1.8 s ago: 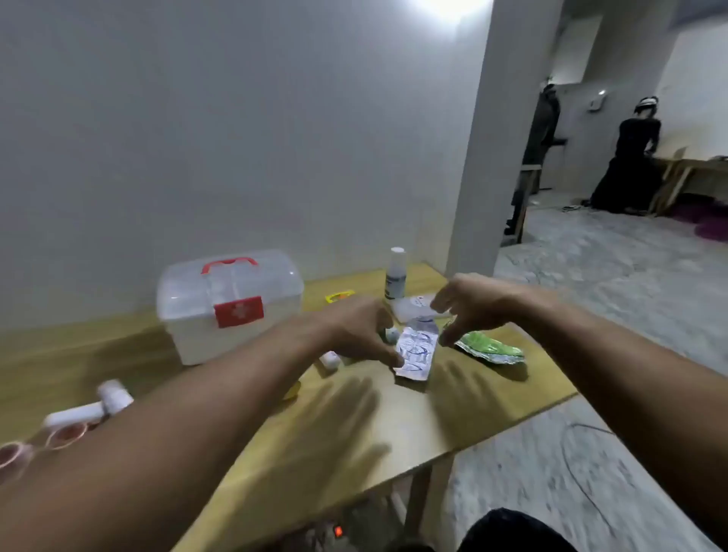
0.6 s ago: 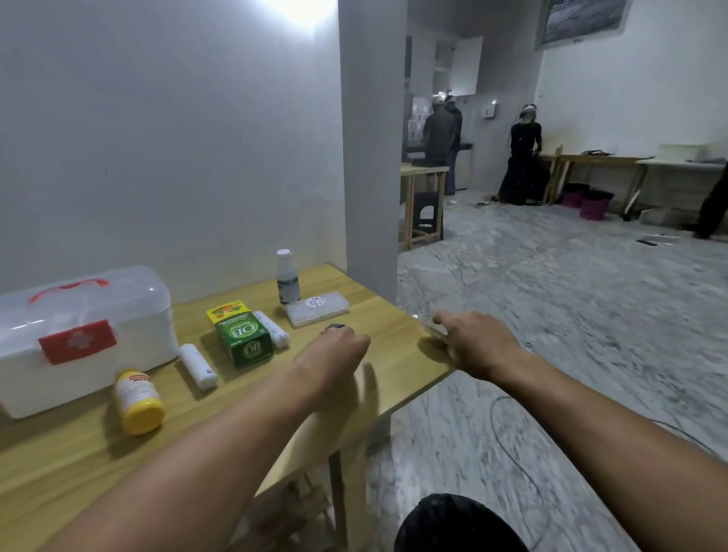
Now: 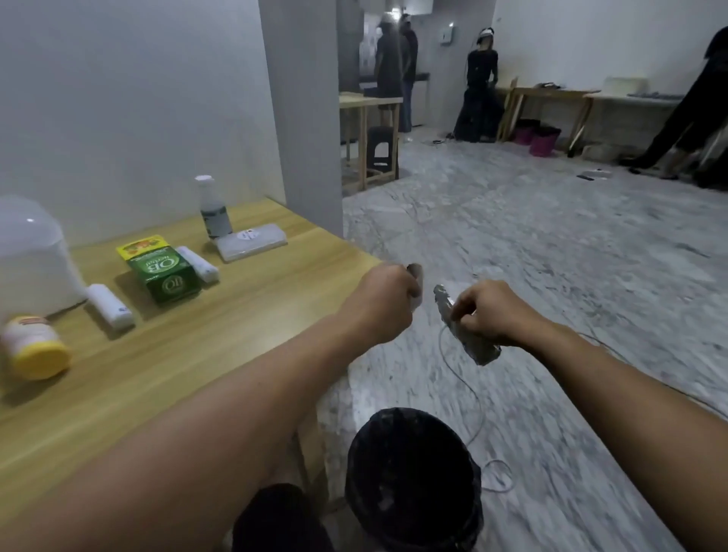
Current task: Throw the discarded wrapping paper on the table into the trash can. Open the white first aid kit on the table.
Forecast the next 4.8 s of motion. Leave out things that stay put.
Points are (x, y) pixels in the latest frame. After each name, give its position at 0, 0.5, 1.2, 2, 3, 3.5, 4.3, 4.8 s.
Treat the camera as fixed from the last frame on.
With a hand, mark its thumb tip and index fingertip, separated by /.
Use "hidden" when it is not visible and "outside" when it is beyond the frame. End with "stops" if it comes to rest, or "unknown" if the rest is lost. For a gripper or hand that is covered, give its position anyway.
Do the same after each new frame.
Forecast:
white printed wrapper: (415, 280) (404, 385) (410, 496) hidden hidden hidden hidden hidden
green foil wrapper: (466, 328) (451, 439) hidden hidden hidden hidden hidden hidden
white first aid kit with red latch: (32, 259) (32, 259) (32, 259) (32, 259) (65, 280) (49, 279) (4, 276) outside
left hand: (397, 292)/(410, 302) (403, 414)/(407, 419) (414, 377)/(398, 366) (113, 277)/(87, 271) outside outside outside outside
right hand: (466, 320)/(450, 322) (454, 429)/(439, 429) (442, 369)/(428, 358) (195, 246)/(177, 242) (14, 284)/outside outside outside outside

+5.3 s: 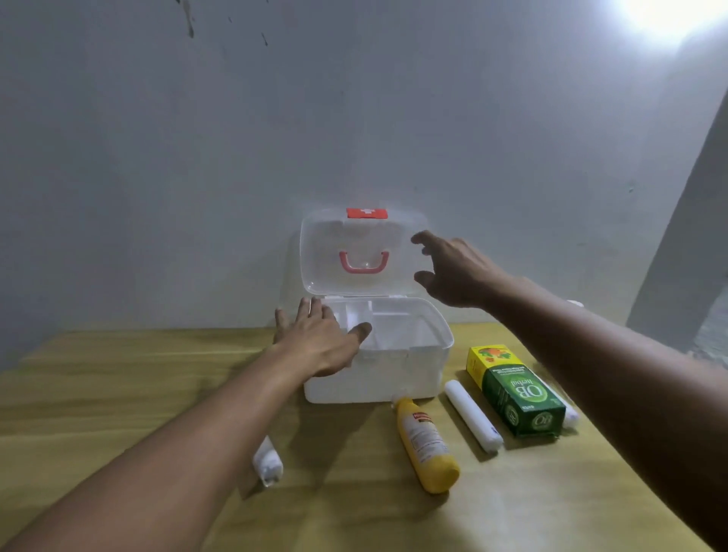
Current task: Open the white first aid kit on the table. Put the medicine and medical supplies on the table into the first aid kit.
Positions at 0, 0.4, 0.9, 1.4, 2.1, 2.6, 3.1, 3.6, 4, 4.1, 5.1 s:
green and yellow medicine box: (515, 390) (516, 392) (472, 290) (389, 333) stops
flat white gauze packet: (605, 393) (605, 393) (605, 393) (605, 393) (605, 393) (605, 393) (581, 392) (572, 353) (428, 315) (410, 321) (381, 330)
left hand: (365, 323)/(325, 298) (382, 328)/(344, 297) (379, 328)/(347, 303) (370, 320)/(347, 298) (362, 323)/(345, 299) (372, 317)/(365, 298) stops
right hand: (417, 274)/(416, 238) (507, 411)/(527, 381) (475, 294)/(485, 279) (394, 340)/(395, 330) (399, 325)/(402, 318) (556, 390)/(569, 383) (580, 399)/(577, 373) (546, 359)/(545, 322) (435, 329)/(422, 296) (419, 327)/(406, 296) (389, 335)/(378, 315)

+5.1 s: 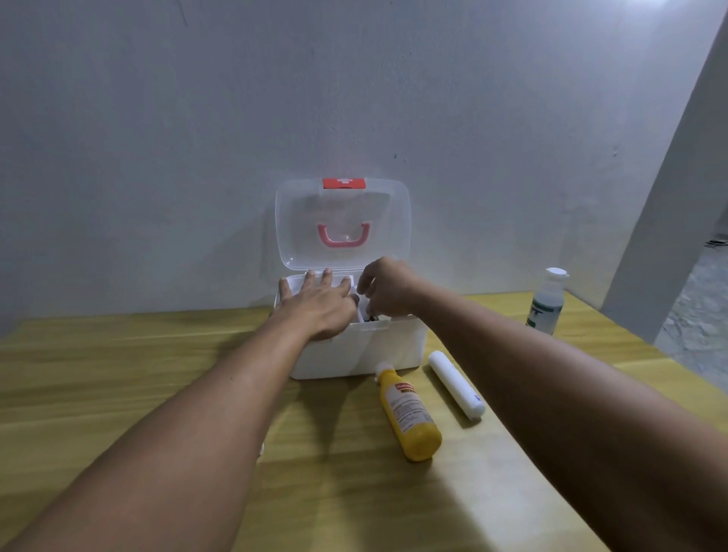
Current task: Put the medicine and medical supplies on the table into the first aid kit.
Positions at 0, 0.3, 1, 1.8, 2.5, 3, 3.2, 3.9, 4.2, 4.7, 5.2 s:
white bottle with green label: (547, 302) (547, 302) (545, 314) (386, 302) (373, 302) stops
yellow bottle with white cap: (407, 413) (407, 413) (407, 413) (407, 413) (410, 419) (430, 267) (408, 283) (405, 298) stops
long white bandage roll: (456, 385) (456, 385) (456, 385) (456, 385) (456, 385) (456, 385) (456, 385) (456, 385) (468, 387) (525, 376) (457, 278)
white bandage roll with blue print: (528, 362) (528, 362) (528, 362) (528, 362) (528, 362) (528, 362) (528, 362) (528, 362) (535, 368) (547, 377) (472, 280)
right hand: (371, 309)/(360, 289) (374, 297)/(370, 278) (550, 286)/(531, 269) (385, 292)/(388, 273) (385, 400)/(407, 385) (421, 266)/(426, 233) (397, 288)/(399, 250) (435, 279)/(438, 264) (445, 369)/(452, 348) (489, 357)/(491, 338) (447, 249)/(453, 229)

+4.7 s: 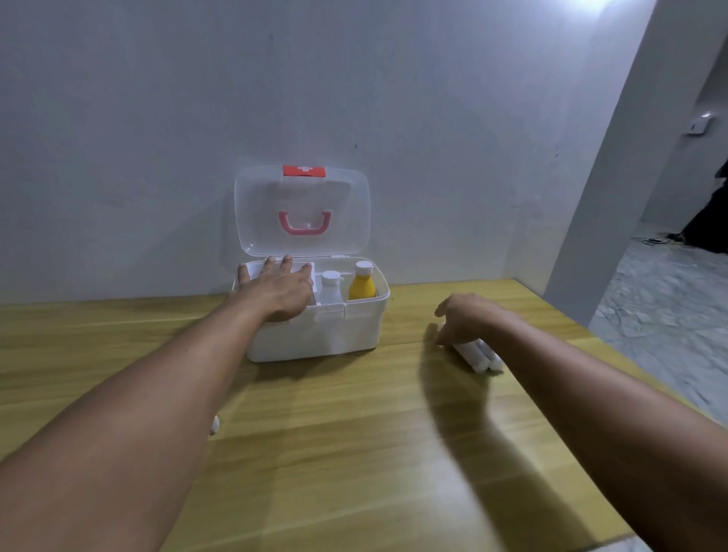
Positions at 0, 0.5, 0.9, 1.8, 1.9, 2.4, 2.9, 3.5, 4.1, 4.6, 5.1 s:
long white bandage roll: (470, 354) (404, 262) (355, 271) hidden hidden hidden hidden hidden hidden hidden hidden
white bandage roll with blue print: (489, 355) (420, 265) (371, 266) hidden hidden hidden hidden hidden hidden hidden hidden
white gauze roll: (215, 426) (215, 426) (215, 426) (215, 426) (215, 426) (215, 426) (195, 409) (213, 333) (292, 280) (299, 285) (299, 285)
small white gauze roll: hidden hidden hidden hidden (168, 401) (168, 401) (176, 398) (193, 314) (274, 267) (267, 278) (267, 278)
left hand: (303, 277)/(308, 257) (303, 277)/(308, 257) (302, 278)/(308, 258) (279, 256)/(284, 244) (259, 260)/(268, 246) (156, 384)/(179, 368) (177, 396)/(210, 362) (201, 319)/(220, 310) (271, 272)/(291, 261) (245, 276)/(260, 246) (162, 392)/(137, 382)
right hand: (439, 339)/(443, 322) (399, 236)/(405, 217) (347, 259)/(360, 241) (334, 280)/(329, 258) (336, 281)/(329, 259) (336, 282)/(330, 261) (336, 282)/(330, 261) (335, 283)/(330, 260) (336, 283)/(331, 258) (336, 282)/(331, 259) (336, 283)/(334, 263)

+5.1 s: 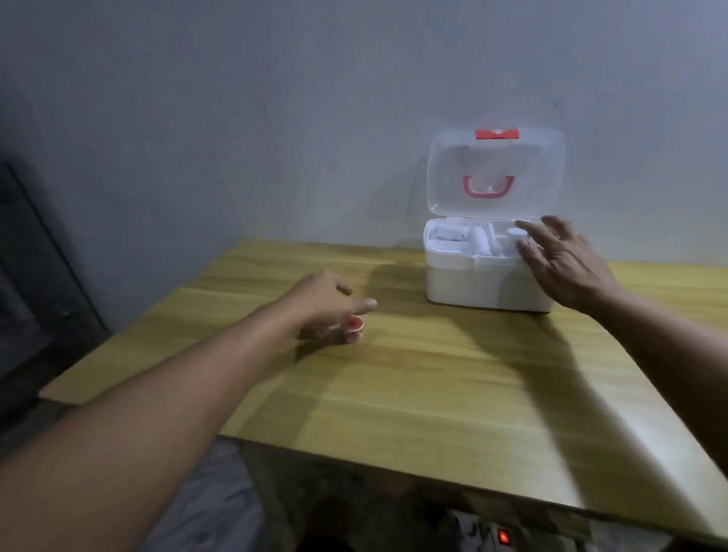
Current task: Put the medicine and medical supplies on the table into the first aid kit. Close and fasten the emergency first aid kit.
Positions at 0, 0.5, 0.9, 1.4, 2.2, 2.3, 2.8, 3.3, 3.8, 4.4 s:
red and white tape roll: (353, 329) (359, 324) (427, 237) (459, 244) (464, 249) (464, 249) (464, 249) (464, 249) hidden hidden
left hand: (378, 304)/(356, 297) (361, 337)/(364, 311) (426, 256)/(436, 231) (449, 246)/(471, 236) (452, 229)/(447, 242) (460, 218)/(456, 209) (485, 238)/(461, 219) (464, 202)/(442, 179) (482, 222)/(469, 208) (489, 271)/(472, 207)
right hand: (522, 240)/(518, 223) (520, 240)/(515, 225) (520, 241)/(515, 224) (520, 239)/(516, 223) (525, 217)/(536, 194) (521, 198)/(531, 177) (504, 149)/(506, 118) (518, 160)/(524, 167) (509, 262)/(509, 247) (511, 272)/(526, 213)

